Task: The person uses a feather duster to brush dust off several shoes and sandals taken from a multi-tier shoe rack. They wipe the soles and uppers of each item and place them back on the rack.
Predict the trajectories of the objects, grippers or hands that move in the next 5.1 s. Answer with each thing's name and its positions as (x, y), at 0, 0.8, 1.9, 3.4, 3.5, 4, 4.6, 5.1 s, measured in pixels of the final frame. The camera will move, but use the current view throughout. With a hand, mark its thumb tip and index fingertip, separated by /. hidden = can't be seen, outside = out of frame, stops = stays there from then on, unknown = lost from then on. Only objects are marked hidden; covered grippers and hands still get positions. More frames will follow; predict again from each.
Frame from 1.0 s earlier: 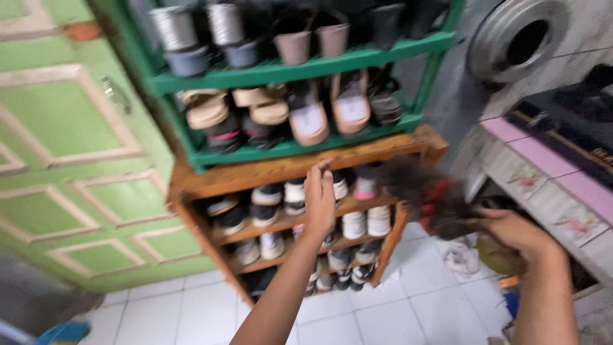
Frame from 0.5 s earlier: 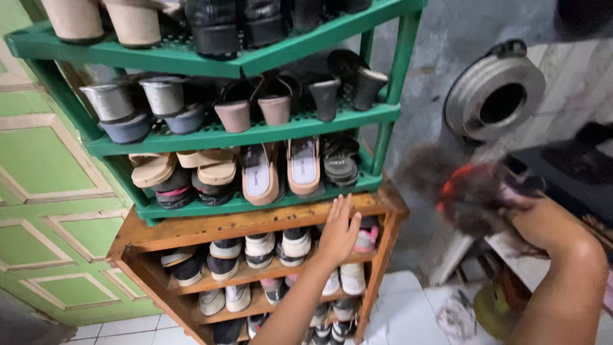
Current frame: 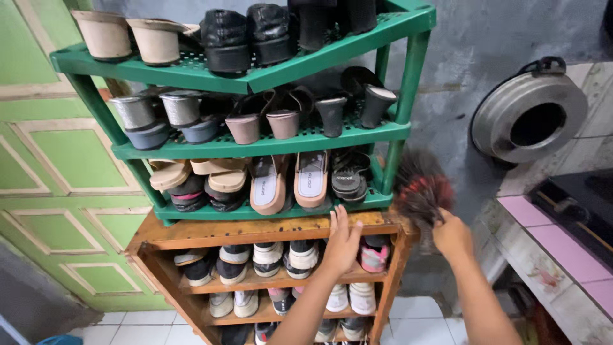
dark feather duster with red band: (421, 194) (410, 206) (350, 312) outside outside outside outside outside
left hand: (360, 223)/(339, 206) (284, 241)/(286, 227) (254, 301)/(264, 292) outside outside outside outside outside
right hand: (435, 224)/(435, 213) (415, 257)/(421, 242) outside/(350, 341) outside outside outside outside outside

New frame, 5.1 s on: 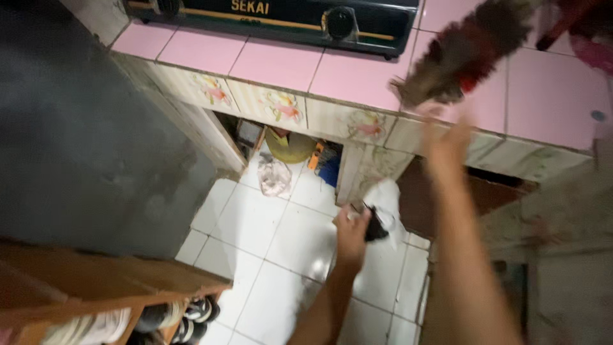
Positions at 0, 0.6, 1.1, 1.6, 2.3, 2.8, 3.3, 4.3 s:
dark feather duster with red band: (465, 53) hidden hidden hidden hidden hidden hidden (591, 223)
crumpled white tissue: (381, 209) (325, 326) outside outside outside outside hidden hidden
left hand: (366, 215)/(359, 205) (326, 339)/(333, 333) outside outside outside outside outside outside
right hand: (407, 131)/(435, 123) (339, 332)/(342, 320) outside outside outside outside outside outside

